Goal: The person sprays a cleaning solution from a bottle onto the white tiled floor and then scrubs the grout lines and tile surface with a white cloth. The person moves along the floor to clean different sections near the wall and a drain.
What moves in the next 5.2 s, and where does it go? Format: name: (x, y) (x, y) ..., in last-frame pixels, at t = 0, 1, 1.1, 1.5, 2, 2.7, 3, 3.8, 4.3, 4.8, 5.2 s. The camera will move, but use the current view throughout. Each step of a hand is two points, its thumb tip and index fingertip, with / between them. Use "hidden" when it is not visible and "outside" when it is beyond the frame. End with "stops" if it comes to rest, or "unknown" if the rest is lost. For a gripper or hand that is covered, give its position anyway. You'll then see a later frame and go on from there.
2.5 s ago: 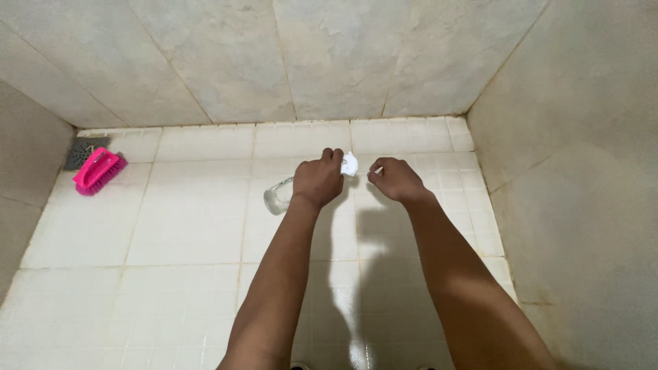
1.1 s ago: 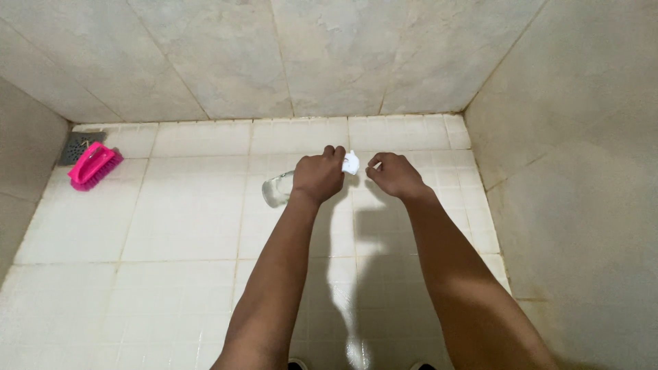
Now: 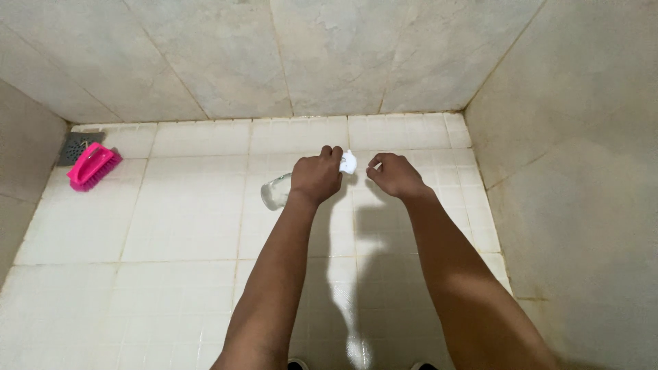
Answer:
clear spray bottle with white trigger head: (311, 180) (319, 174) (323, 172) (338, 162) (356, 160) (364, 157) (366, 158) (415, 164) (414, 162) (410, 169) (403, 185)
left hand: (337, 173)/(333, 159) (346, 164)/(337, 142) (344, 163)/(335, 139) (349, 157)/(339, 130) (367, 150)/(350, 130) (354, 161)/(361, 137) (364, 150)/(361, 136) (367, 179)/(376, 159) (365, 179)/(371, 165) (365, 180)/(375, 166) (357, 175)/(375, 154)
right hand: (368, 171)/(374, 168) (329, 203)/(337, 183) (325, 201)/(335, 190) (327, 184)/(339, 181) (345, 175)/(353, 175) (343, 172)/(364, 141) (346, 160)/(358, 127) (405, 159)/(411, 151) (407, 158)/(411, 157) (399, 164)/(404, 160) (375, 176)/(376, 162)

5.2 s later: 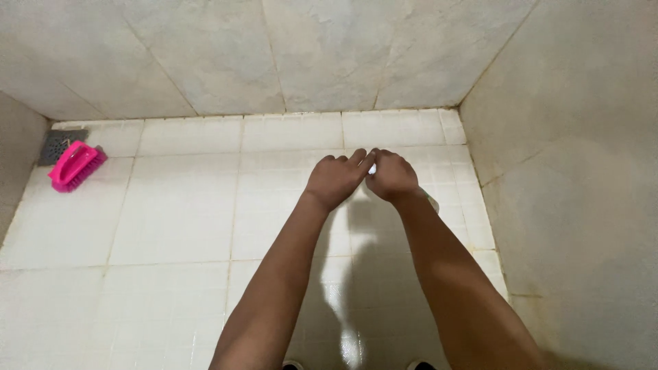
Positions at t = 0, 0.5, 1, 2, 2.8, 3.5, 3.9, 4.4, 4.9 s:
clear spray bottle with white trigger head: (399, 183) (367, 188) (391, 176) (428, 171) stops
left hand: (353, 173)/(371, 151) (322, 166)/(334, 148) (345, 167)/(353, 149) (357, 180)/(362, 164) stops
right hand: (371, 174)/(372, 159) (349, 192)/(347, 158) (379, 179)/(379, 146) (410, 170)/(415, 127) (413, 165)/(422, 123) (415, 166)/(423, 126) (409, 168)/(417, 151) (411, 167)/(416, 137) (409, 166)/(416, 135)

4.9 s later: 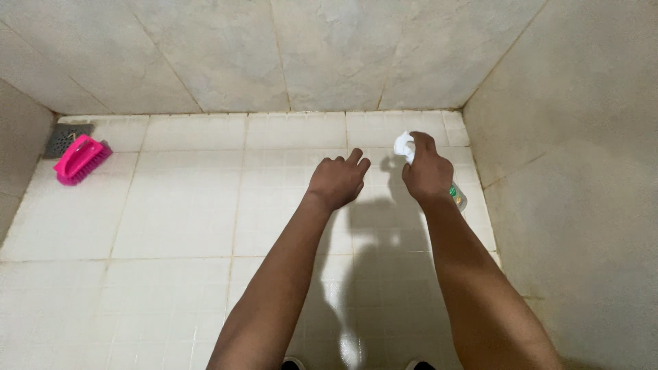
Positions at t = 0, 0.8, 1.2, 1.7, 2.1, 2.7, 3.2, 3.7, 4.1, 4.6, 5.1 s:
right hand: (408, 168)/(415, 136) (408, 163)/(416, 126) (405, 166)/(411, 144) (404, 164)/(410, 127) (401, 165)/(408, 144) (402, 165)/(407, 143) (403, 162)/(410, 128) (400, 163)/(407, 141) (403, 167)/(411, 131) (401, 168)/(405, 139) (400, 171)/(403, 150)

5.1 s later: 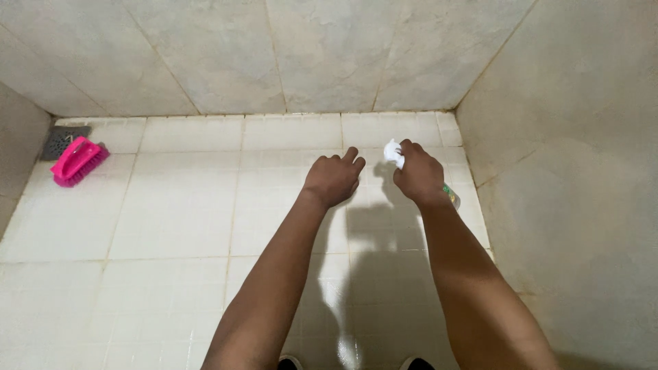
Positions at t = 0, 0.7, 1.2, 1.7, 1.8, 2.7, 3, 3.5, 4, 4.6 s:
clear spray bottle with white trigger head: (422, 175) (421, 174) (422, 174) (418, 173) (416, 173) (408, 169) (405, 166) (403, 163) (404, 162) (399, 166)
right hand: (400, 172)/(402, 151) (401, 169)/(402, 151) (402, 171)/(400, 151) (397, 168)/(395, 148) (396, 169)/(396, 148) (386, 165)/(385, 146) (383, 164)/(385, 137) (381, 160)/(385, 132) (383, 156)/(385, 133) (377, 165)/(378, 144)

